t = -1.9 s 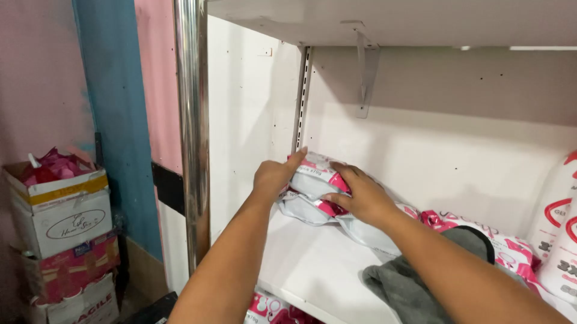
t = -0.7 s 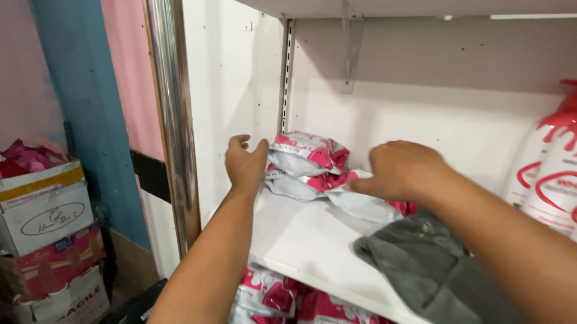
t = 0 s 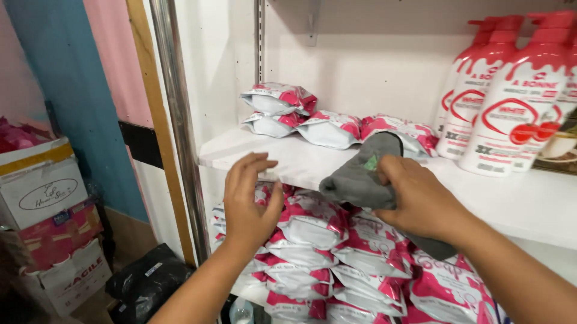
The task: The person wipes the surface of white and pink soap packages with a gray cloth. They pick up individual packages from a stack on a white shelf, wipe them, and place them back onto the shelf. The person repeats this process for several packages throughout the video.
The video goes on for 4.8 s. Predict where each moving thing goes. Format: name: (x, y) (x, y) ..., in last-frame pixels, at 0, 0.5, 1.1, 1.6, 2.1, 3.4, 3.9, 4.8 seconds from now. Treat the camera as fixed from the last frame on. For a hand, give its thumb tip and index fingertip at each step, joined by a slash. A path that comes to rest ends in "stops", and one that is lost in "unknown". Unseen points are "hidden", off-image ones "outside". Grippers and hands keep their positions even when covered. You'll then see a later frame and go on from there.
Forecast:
gray cloth: (374, 180) (531, 305) (519, 319) outside outside (532, 317) outside outside
pink and white soap package: (451, 288) (451, 288) (444, 288) (451, 286) outside outside outside outside
left hand: (276, 183)/(272, 164) (394, 297)/(389, 283) (460, 299)/(417, 285) (470, 309)/(427, 291) outside/(457, 315) outside/(417, 320) outside outside
right hand: (376, 219)/(384, 182) (504, 317)/(508, 283) (502, 305)/(486, 287) (515, 299)/(498, 284) outside (500, 322)/(454, 300) outside/(455, 314) outside/(484, 320)

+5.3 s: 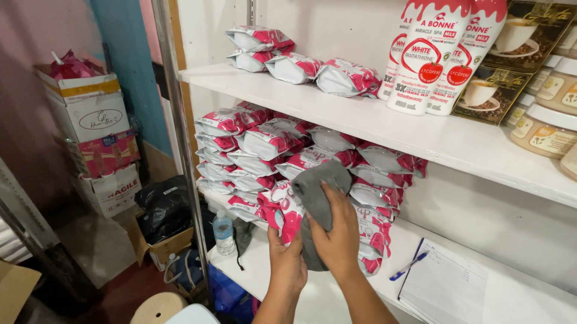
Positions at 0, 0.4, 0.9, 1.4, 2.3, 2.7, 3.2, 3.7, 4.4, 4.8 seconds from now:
gray cloth: (317, 202) (357, 204) (371, 213) (309, 216) (316, 196) (351, 181) (370, 192) stops
pink and white soap package: (288, 209) (312, 196) (291, 200) (288, 199) (282, 206) (277, 205) (291, 203) (263, 133) (256, 35) (283, 20)
left hand: (301, 231)/(280, 209) (302, 216)/(300, 210) (278, 210)/(289, 207) (284, 207)/(312, 199) (283, 210)/(290, 207) (272, 208)/(281, 207) (278, 218)/(265, 203) (230, 146)/(232, 129) (219, 27)/(233, 36) (260, 6)/(265, 32)
right hand: (312, 212)/(329, 183) (342, 213)/(370, 205) (368, 215)/(383, 206) (318, 252)/(303, 222) (323, 206)/(316, 184) (341, 203)/(347, 176) (331, 193)/(328, 169) (281, 164)/(319, 90) (268, 41)/(298, 10) (291, 9)/outside

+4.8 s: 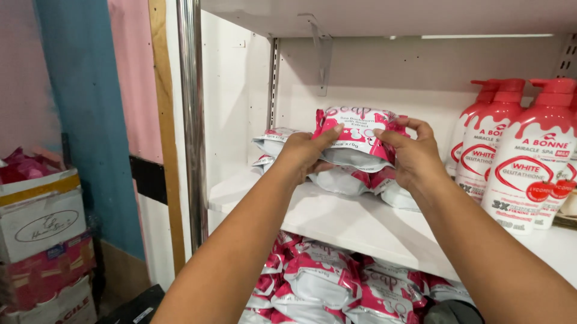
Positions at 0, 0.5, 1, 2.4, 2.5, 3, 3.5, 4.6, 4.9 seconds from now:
gray cloth: (453, 314) (453, 314) (453, 314) (453, 314) (453, 314) outside outside outside outside
pink and white soap package: (356, 137) (352, 151) (350, 164) (352, 154) stops
left hand: (341, 126)/(332, 147) (307, 145)/(302, 130) (320, 184)/(310, 146) (325, 265)/(314, 232) (339, 285)/(330, 259) outside outside outside outside
right hand: (379, 131)/(400, 120) (370, 139)/(373, 143) (368, 152)/(375, 167) outside/(357, 304) outside outside outside outside outside

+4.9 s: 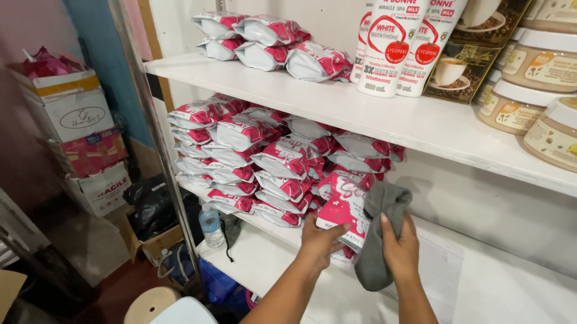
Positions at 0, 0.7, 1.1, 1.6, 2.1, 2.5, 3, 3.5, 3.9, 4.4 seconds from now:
gray cloth: (380, 229) (355, 211) (338, 253) (280, 231) (263, 176) (217, 170) (204, 162) (219, 156) (196, 183) (203, 173)
pink and white soap package: (347, 209) (301, 232) (277, 205) (203, 177) (160, 164) (157, 163) (144, 162) (113, 143) (104, 134) (96, 138)
left hand: (346, 226)/(328, 214) (294, 240)/(292, 215) (267, 209)/(271, 193) (236, 205)/(222, 191) (210, 190)/(209, 174) (216, 198)/(211, 174) (203, 195)/(200, 173) (160, 170)/(177, 160) (168, 168)/(175, 163) (161, 166)/(174, 160)
right hand: (384, 218)/(390, 208) (343, 196)/(347, 185) (335, 196)/(324, 188) (281, 194)/(276, 192) (246, 167)/(265, 156) (211, 169)/(224, 144) (198, 165)/(205, 140) (207, 140)/(223, 132) (209, 164)/(203, 154) (193, 170)/(213, 158)

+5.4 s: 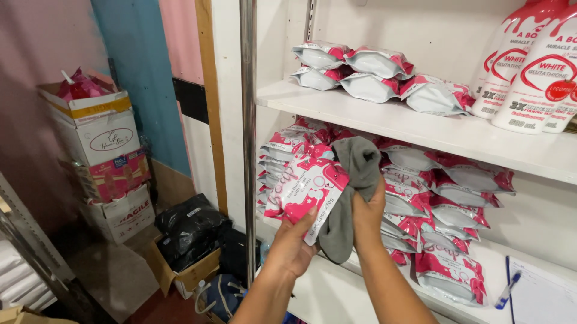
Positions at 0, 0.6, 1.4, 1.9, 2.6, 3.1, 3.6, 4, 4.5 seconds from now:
gray cloth: (350, 191) (331, 238) outside (554, 144) stops
pink and white soap package: (308, 189) (318, 174) (377, 109) (460, 53) (449, 69) (460, 73) (460, 77) (458, 84) (459, 75)
left hand: (312, 209)/(311, 198) (319, 204)/(310, 185) (361, 130)/(355, 129) (447, 47)/(436, 61) (453, 44)/(433, 65) (442, 54)/(432, 55) (434, 80)/(440, 63) (435, 86)/(435, 69) (438, 80)/(431, 69)
right hand: (351, 184)/(366, 163) (352, 203)/(332, 193) outside (545, 89)/(550, 68) (478, 78)/(471, 50) (495, 70)/(476, 55) (480, 63)/(459, 51) (448, 67)/(437, 65) (455, 55)/(452, 49)

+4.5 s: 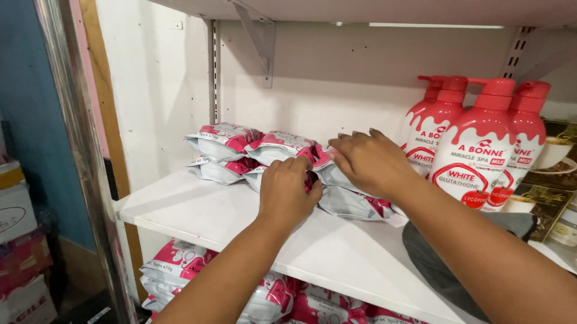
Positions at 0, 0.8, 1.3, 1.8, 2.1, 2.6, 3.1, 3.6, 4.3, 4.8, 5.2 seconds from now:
gray cloth: (442, 265) (453, 271) outside outside outside outside outside outside outside outside outside
left hand: (318, 184)/(309, 171) (280, 281)/(274, 266) outside outside outside outside outside outside outside outside outside
right hand: (333, 156)/(333, 145) (438, 289)/(449, 236) outside/(344, 286) outside outside outside outside outside outside outside outside/(320, 323)

